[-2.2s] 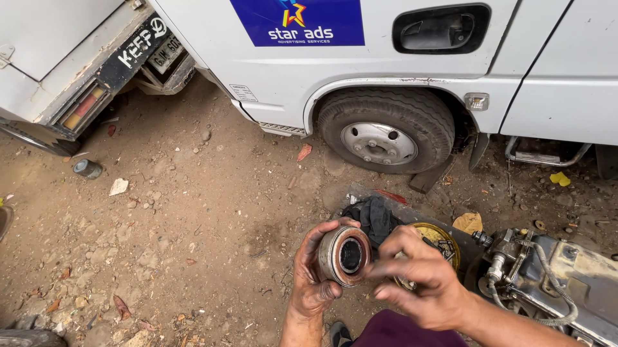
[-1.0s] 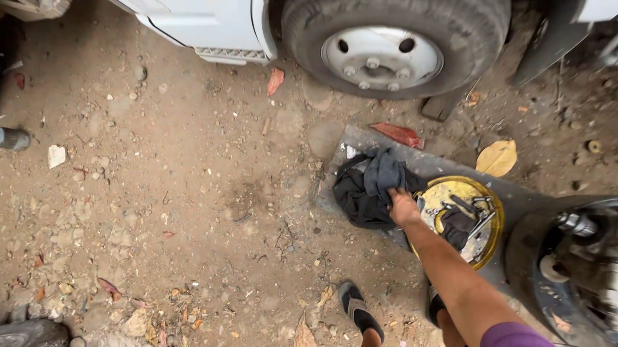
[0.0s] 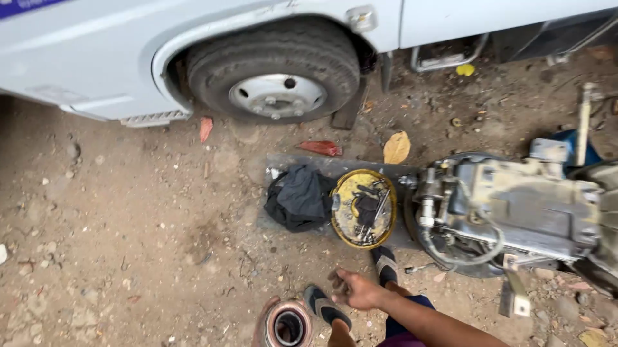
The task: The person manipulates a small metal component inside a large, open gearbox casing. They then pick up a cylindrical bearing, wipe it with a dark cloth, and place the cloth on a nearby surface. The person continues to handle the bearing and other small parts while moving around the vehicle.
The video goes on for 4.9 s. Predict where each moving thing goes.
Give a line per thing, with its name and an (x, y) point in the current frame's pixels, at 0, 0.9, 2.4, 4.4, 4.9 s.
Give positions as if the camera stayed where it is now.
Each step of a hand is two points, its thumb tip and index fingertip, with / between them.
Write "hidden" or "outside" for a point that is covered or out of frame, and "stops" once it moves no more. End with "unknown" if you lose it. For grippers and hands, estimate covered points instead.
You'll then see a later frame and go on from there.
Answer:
cylindrical clutch release bearing: (288, 326) outside outside outside outside
large black cloth: (299, 198) (299, 198) (299, 198) (327, 190) (381, 198)
left hand: (308, 326)/(279, 299) outside (348, 294)/(337, 295) (328, 201)/(322, 209) unknown
right hand: (337, 298)/(331, 280) outside outside outside outside

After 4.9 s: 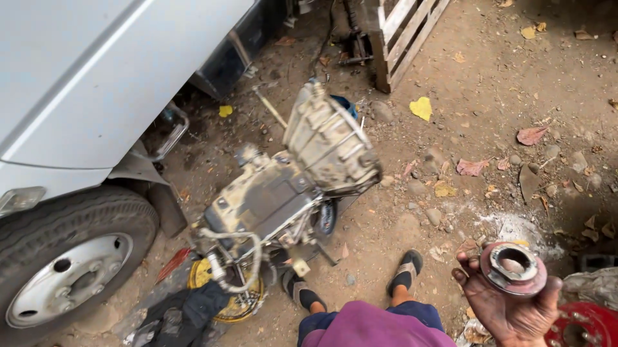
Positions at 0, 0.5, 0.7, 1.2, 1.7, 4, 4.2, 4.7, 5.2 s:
cylindrical clutch release bearing: (513, 267) outside (610, 139) (571, 51) outside (421, 8) outside (378, 53) (311, 143)
metal clutch fork with wire clip: hidden hidden hidden hidden hidden (354, 23) (367, 8) (438, 169) (453, 343)
right hand: (555, 282)/(490, 251) outside/(600, 158) outside/(589, 126) outside/(556, 39) outside outside/(408, 6) outside (379, 32)/(365, 53) (308, 122)/(292, 141)

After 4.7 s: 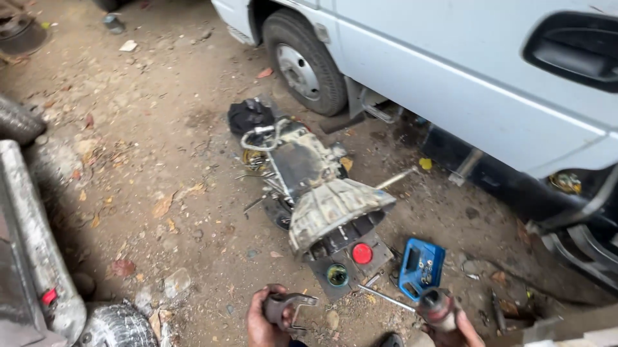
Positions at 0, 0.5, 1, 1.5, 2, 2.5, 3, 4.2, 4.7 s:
cylindrical clutch release bearing: (436, 307) (321, 206) (309, 176) (322, 163) (325, 169) (330, 179) stops
large black cloth: (250, 117) (250, 117) (250, 117) (250, 117) (250, 117) (250, 117) (250, 117) (265, 135) (263, 120)
metal clutch fork with wire clip: (284, 309) (184, 316) (194, 241) (247, 170) (255, 156) (241, 135) (230, 128) (261, 152) (256, 140)
left hand: (265, 293)/(278, 291) (159, 303)/(177, 299) (178, 230)/(191, 231) (241, 160)/(250, 163) (252, 145)/(259, 150) (239, 125)/(245, 129) (230, 108)/(242, 122) (253, 132)/(249, 127) (287, 165)/(292, 163)
right hand: (460, 311)/(438, 293) (332, 203)/(327, 195) (310, 167)/(314, 172) (310, 165)/(332, 159) (312, 175)/(331, 160) (282, 146)/(285, 148) (222, 133)/(233, 120) (265, 149)/(266, 151) (257, 137)/(265, 140)

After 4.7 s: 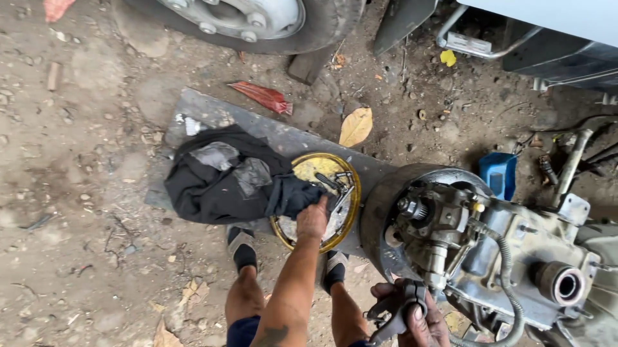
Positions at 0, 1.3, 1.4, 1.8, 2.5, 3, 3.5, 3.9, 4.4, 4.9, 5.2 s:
metal clutch fork with wire clip: (398, 308) outside outside hidden hidden hidden hidden hidden hidden hidden hidden
right hand: (413, 311)/(397, 281) outside unknown

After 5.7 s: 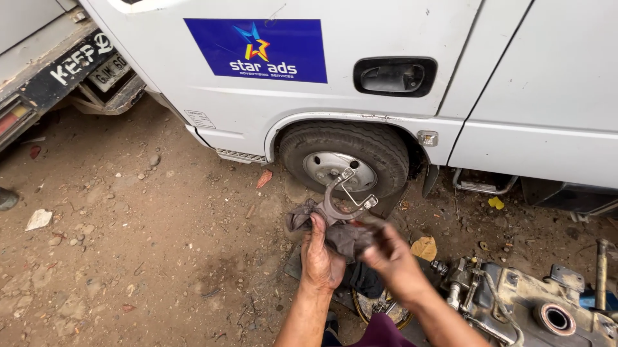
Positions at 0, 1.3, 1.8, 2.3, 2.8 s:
metal clutch fork with wire clip: (345, 200) (408, 229) (402, 210) (398, 211) (389, 209)
small grey-brown rag: (333, 231) (330, 225) (394, 228) (334, 233) (365, 235)
left hand: (317, 221)/(335, 205) (344, 218)/(339, 203) (391, 231)/(387, 226) (339, 212)/(336, 218) (375, 238)/(371, 243)
right hand: (366, 247)/(366, 222) (424, 212)/(402, 217) (417, 203)/(397, 210) (417, 194)/(396, 201) (406, 201)/(389, 205)

